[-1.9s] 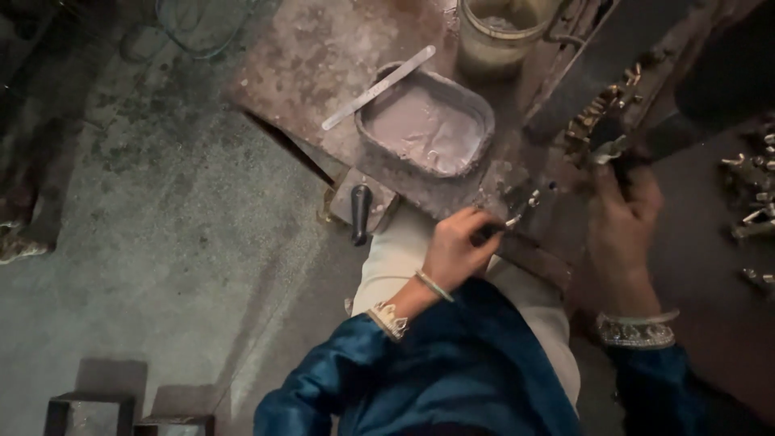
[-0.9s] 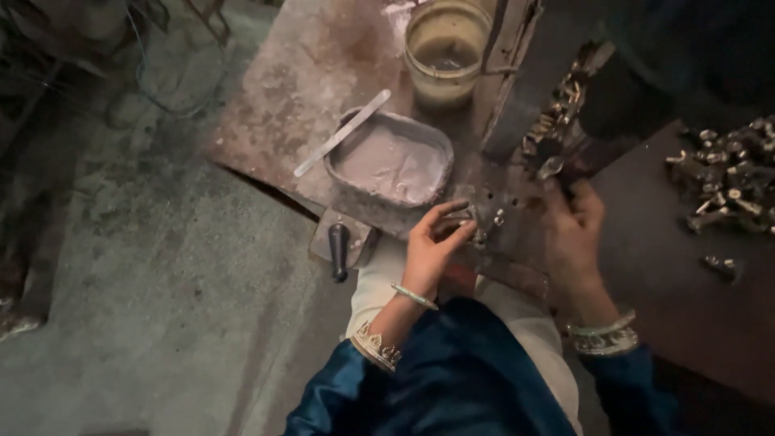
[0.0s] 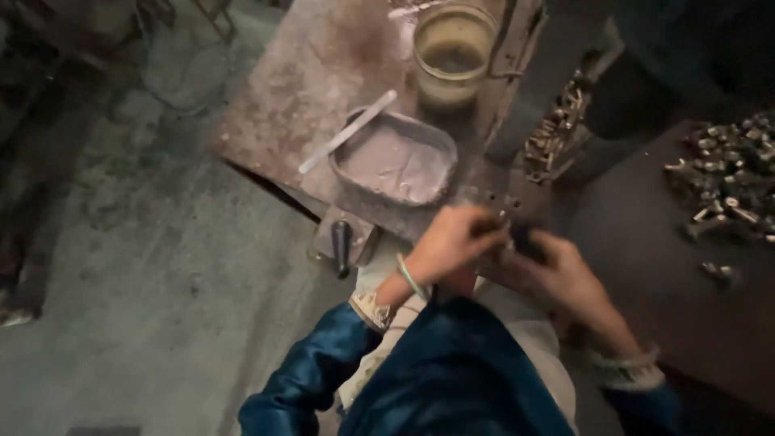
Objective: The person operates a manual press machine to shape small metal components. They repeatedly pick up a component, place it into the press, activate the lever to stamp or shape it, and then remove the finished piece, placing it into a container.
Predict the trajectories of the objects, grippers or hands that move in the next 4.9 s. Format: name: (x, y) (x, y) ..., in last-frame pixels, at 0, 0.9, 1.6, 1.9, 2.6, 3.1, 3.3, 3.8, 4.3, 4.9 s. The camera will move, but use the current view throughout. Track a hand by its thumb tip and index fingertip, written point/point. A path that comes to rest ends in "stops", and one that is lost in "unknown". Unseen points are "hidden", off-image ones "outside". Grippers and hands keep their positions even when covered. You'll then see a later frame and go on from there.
dark-handled holding tool: (526, 240) (565, 172) (552, 180) (597, 166) (548, 164) (561, 185) (564, 192) (565, 194) (560, 184) (568, 177)
small metal component: (505, 233) (555, 157) (528, 170) (570, 160) (524, 161) (551, 170) (557, 178) (559, 179) (551, 169) (556, 162)
small metal component: hidden hidden (703, 225) (537, 233) (493, 222) stops
left hand: (502, 236)/(502, 223) (535, 171)/(524, 135) (658, 258)/(654, 238) (524, 242)/(522, 230) (643, 290)/(662, 276) (404, 211)/(414, 196) (411, 198)/(416, 194) (412, 200)/(416, 190) (462, 259)/(459, 247) (475, 221)/(473, 205)
right hand: (524, 242)/(516, 233) (555, 178)/(550, 164) (531, 189)/(523, 183) (574, 184)/(564, 176) (538, 181)/(541, 161) (545, 191)/(557, 199) (547, 195)/(547, 203) (552, 200)/(554, 198) (545, 189)/(546, 196) (552, 185)/(573, 180)

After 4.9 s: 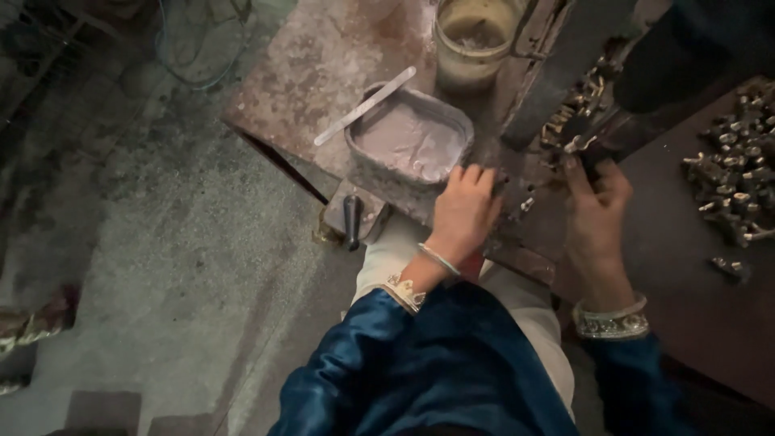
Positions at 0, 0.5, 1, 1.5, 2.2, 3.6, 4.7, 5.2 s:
dark-handled holding tool: (589, 159) (584, 158) (564, 189) (538, 233) (589, 167) (590, 156) (579, 181) (591, 181)
small metal component: (578, 144) (573, 146) (556, 168) hidden hidden hidden hidden hidden
small metal component: (524, 206) (524, 206) (515, 213) (506, 221) (580, 151) (566, 153) (573, 167) (580, 168)
small metal component: hidden hidden hidden hidden hidden (574, 243) (508, 215) (508, 215)
left hand: (493, 199)/(493, 183) (488, 210)/(486, 188) (530, 196)/(563, 171) (494, 205)/(499, 187) (569, 162)/(566, 130) (525, 260)/(546, 235) (472, 222)/(478, 204) (434, 187)/(439, 179)
right hand: (573, 165)/(593, 162) (567, 168)/(566, 178) (557, 200)/(553, 191) (546, 264)/(541, 238) (573, 168)/(567, 156) (572, 169)/(557, 153) (568, 188)/(568, 187) (579, 192)/(601, 187)

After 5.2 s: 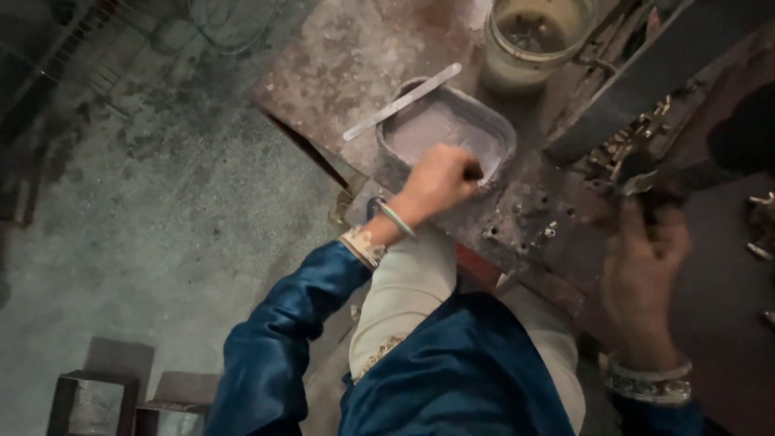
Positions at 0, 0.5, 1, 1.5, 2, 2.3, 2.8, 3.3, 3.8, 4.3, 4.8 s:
dark-handled holding tool: (648, 199) (648, 186) (644, 181) (641, 181) (640, 186) (597, 222) (572, 229) (611, 193) (641, 189) (627, 184) (630, 182)
small metal component: (638, 183) (640, 169) (634, 164) (630, 165) (628, 172) (589, 210) (550, 120) hidden hidden hidden hidden
small metal component: (549, 231) (549, 231) (549, 231) (549, 231) (549, 231) (549, 231) (549, 231) (602, 179) (627, 176) (632, 163) (618, 174)
small metal component: hidden hidden hidden hidden hidden hidden hidden hidden hidden (761, 319) (608, 274)
left hand: (468, 183)/(475, 175) (508, 242)/(508, 232) (522, 235)/(520, 220) (536, 200)/(539, 179) (609, 193)/(615, 131) (554, 212)/(595, 187) (539, 175)/(546, 161) (585, 195)/(596, 168) (560, 254)/(575, 235) (717, 321)/(728, 311) (565, 282)/(597, 261)
right hand: (632, 209)/(658, 206) (631, 186)/(632, 189) (626, 185)/(628, 191) (626, 181)/(621, 187) (624, 192)/(618, 184) (587, 229)/(592, 211) (569, 260)/(574, 229) (594, 200)/(598, 182) (619, 196)/(609, 189) (606, 182)/(600, 166) (610, 191)/(599, 171)

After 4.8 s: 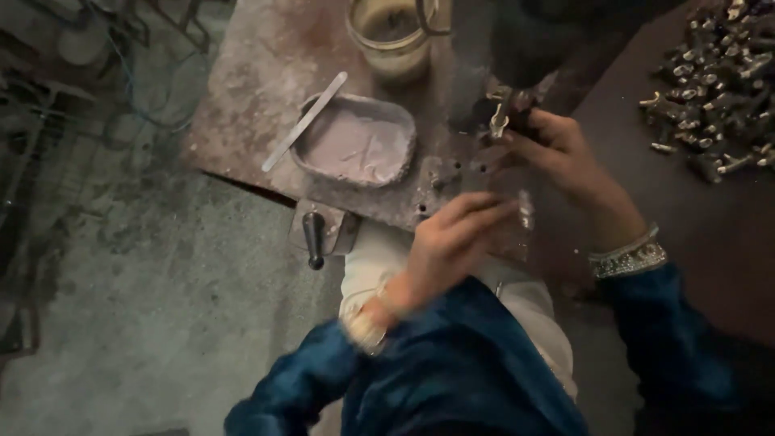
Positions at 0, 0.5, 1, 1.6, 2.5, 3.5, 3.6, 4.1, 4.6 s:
dark-handled holding tool: (521, 124) (530, 120) (519, 133) (536, 139) (522, 138) (530, 137) (532, 133) (517, 172) (490, 205)
small metal component: (498, 121) (504, 117) (495, 132) (517, 129) (501, 127) (513, 126) (516, 120) (491, 165) (428, 137)
small metal component: (524, 211) (494, 202) (470, 196) (470, 196) (470, 196) (470, 196) (470, 196) hidden hidden
left hand: (492, 231)/(507, 203) (500, 190)/(507, 169) (626, 211)/(624, 205) (382, 177)/(385, 172) (447, 228)/(443, 219) (444, 205)/(436, 181) (445, 209)/(438, 183) (467, 187)/(481, 159) (403, 151)/(403, 130)
right hand: (507, 137)/(493, 123) (512, 137)/(504, 130) (503, 150)/(496, 140) (525, 151)/(549, 137) (505, 137)/(509, 144) (520, 141)/(517, 152) (520, 141)/(516, 144) (507, 181)/(500, 170) (503, 232)/(497, 209)

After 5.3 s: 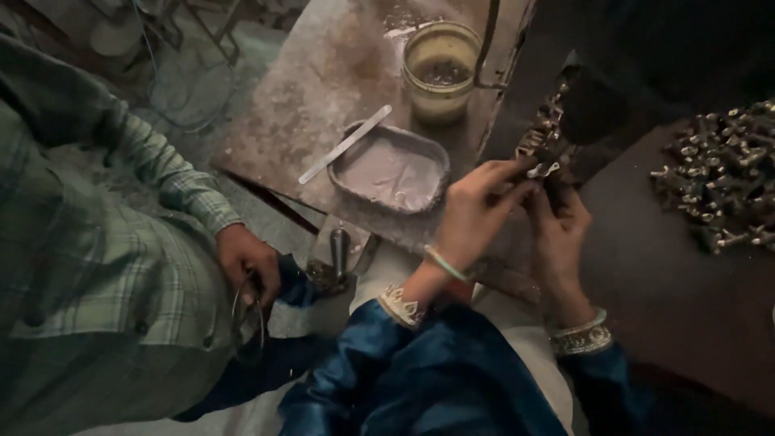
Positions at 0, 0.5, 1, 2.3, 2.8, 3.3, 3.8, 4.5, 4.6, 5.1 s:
dark-handled holding tool: (553, 184) (524, 176) (558, 158) (556, 179) (559, 174) (550, 181) (561, 191) (556, 192) (560, 192) (559, 186)
small metal component: (542, 170) (502, 170) (542, 147) (534, 170) (539, 167) (526, 172) (539, 181) (545, 179) (552, 181) (547, 173)
small metal component: hidden hidden hidden (513, 229) (501, 231) (491, 233) stops
left hand: (527, 188)/(528, 161) (600, 259)/(615, 240) (570, 240)/(569, 226) (501, 259)/(514, 232) (497, 258)/(511, 225) (540, 245)/(538, 244) (541, 244)/(539, 242) (406, 201)/(409, 202) (409, 198)/(413, 195) (457, 250)/(455, 237)
right hand: (538, 187)/(535, 174) (512, 187)/(506, 172) (542, 166)/(535, 162) (541, 188)/(533, 175) (545, 185)/(536, 172) (538, 188)/(533, 178) (541, 200)/(536, 194) (544, 197)/(541, 198) (544, 196)/(540, 199) (550, 191)/(546, 197)

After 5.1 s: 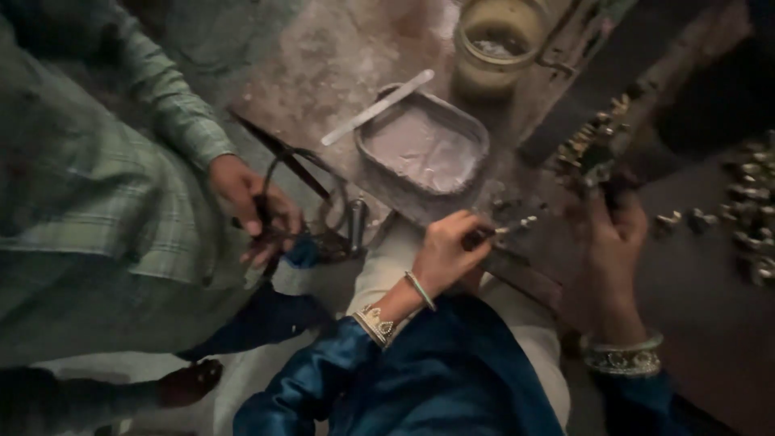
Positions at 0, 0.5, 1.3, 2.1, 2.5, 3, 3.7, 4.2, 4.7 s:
dark-handled holding tool: (609, 190) (612, 180) (613, 192) (553, 227) (578, 214) (615, 188) (606, 168) (586, 173) (586, 176)
small metal component: (597, 174) (599, 164) (600, 176) (523, 174) hidden hidden hidden hidden hidden
small metal component: (527, 223) (527, 223) (527, 223) (552, 211) (565, 205) (597, 171) (595, 152) (574, 158) (568, 162)
small metal component: hidden hidden hidden hidden hidden hidden (538, 263) (498, 218) (498, 218)
left hand: (487, 242)/(487, 228) (510, 230)/(506, 208) (536, 208)/(532, 172) (512, 164)/(515, 145) (556, 218)/(558, 193) (543, 231)/(563, 210) (553, 276)/(571, 253) (632, 243)/(652, 234) (604, 286)/(615, 275)
right hand: (597, 194)/(591, 200) (597, 185)/(591, 180) (603, 189)/(597, 180) (547, 256)/(551, 236) (559, 221)/(569, 208) (606, 183)/(600, 178) (580, 177)/(575, 168) (562, 180)/(565, 172) (576, 191)/(573, 177)

